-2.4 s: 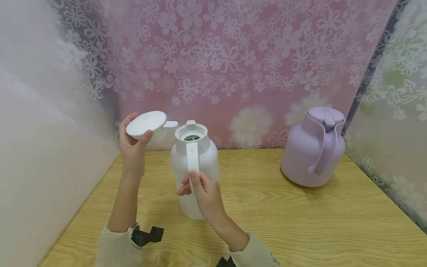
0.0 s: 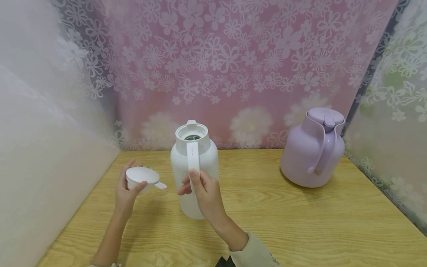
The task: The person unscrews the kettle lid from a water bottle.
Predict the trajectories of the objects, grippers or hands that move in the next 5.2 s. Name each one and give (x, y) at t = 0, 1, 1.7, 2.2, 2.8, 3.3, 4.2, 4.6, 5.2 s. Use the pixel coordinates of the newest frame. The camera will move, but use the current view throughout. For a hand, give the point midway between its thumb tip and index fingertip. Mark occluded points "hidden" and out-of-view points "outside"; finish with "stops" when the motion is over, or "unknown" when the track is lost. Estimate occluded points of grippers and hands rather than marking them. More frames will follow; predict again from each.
white kettle lid: (143, 179) (152, 182) (158, 188) (162, 192) (164, 195) (166, 195) (167, 194) (163, 194) (163, 194)
left hand: (146, 171) (160, 177) (168, 185) (171, 191) (173, 195) (176, 195) (178, 185) (177, 183) (174, 178)

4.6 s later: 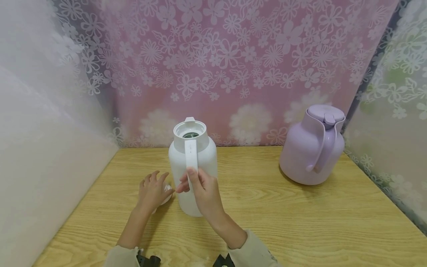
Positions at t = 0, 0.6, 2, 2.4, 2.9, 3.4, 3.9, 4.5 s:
left hand: (176, 181) (172, 176) (172, 137) (213, 138) (257, 149) (282, 144) (294, 137) (296, 143)
right hand: (190, 175) (190, 173) (269, 148) (315, 146) (362, 139) (362, 146) (347, 145) (343, 148)

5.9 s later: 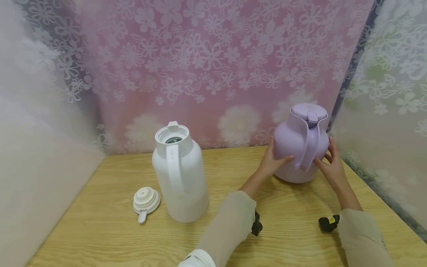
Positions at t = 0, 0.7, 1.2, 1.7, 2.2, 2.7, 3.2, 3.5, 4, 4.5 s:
purple kettle: (300, 148) (300, 149) (299, 151) (297, 156) (294, 159) (289, 162) (282, 165) (278, 168) (274, 173) (273, 175)
left hand: (285, 145) (285, 145) (284, 148) (282, 153) (278, 157) (274, 161) (267, 167) (264, 170) (260, 174) (259, 177)
right hand: (325, 146) (326, 147) (326, 150) (327, 154) (325, 158) (323, 160) (316, 165) (312, 167) (307, 169) (306, 171)

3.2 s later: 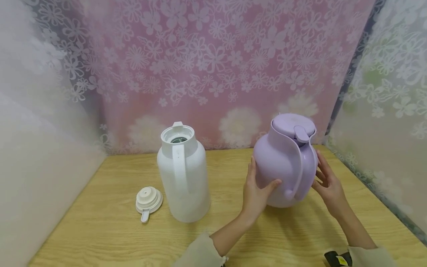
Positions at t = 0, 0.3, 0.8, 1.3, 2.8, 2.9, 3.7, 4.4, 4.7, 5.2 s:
purple kettle: (285, 165) (281, 168) (277, 172) (276, 174) stops
purple kettle lid: (294, 125) (294, 125) (294, 125) (294, 125) (294, 125) (294, 125) (294, 125) (294, 125) (294, 125) (283, 138)
left hand: (269, 167) (266, 170) (262, 174) (262, 177) (264, 178) (264, 178) (263, 177) (264, 166) (278, 151) (303, 144)
right hand: (317, 165) (313, 167) (308, 169) (307, 171) (309, 173) (315, 172) (304, 179) (302, 182) stops

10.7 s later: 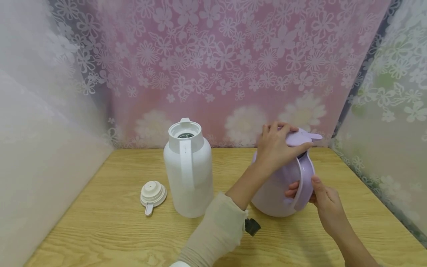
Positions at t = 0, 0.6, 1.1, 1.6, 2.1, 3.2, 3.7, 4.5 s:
left hand: (308, 137) (302, 138) (305, 138) (307, 139) (299, 140) (304, 139) (298, 138) (305, 139)

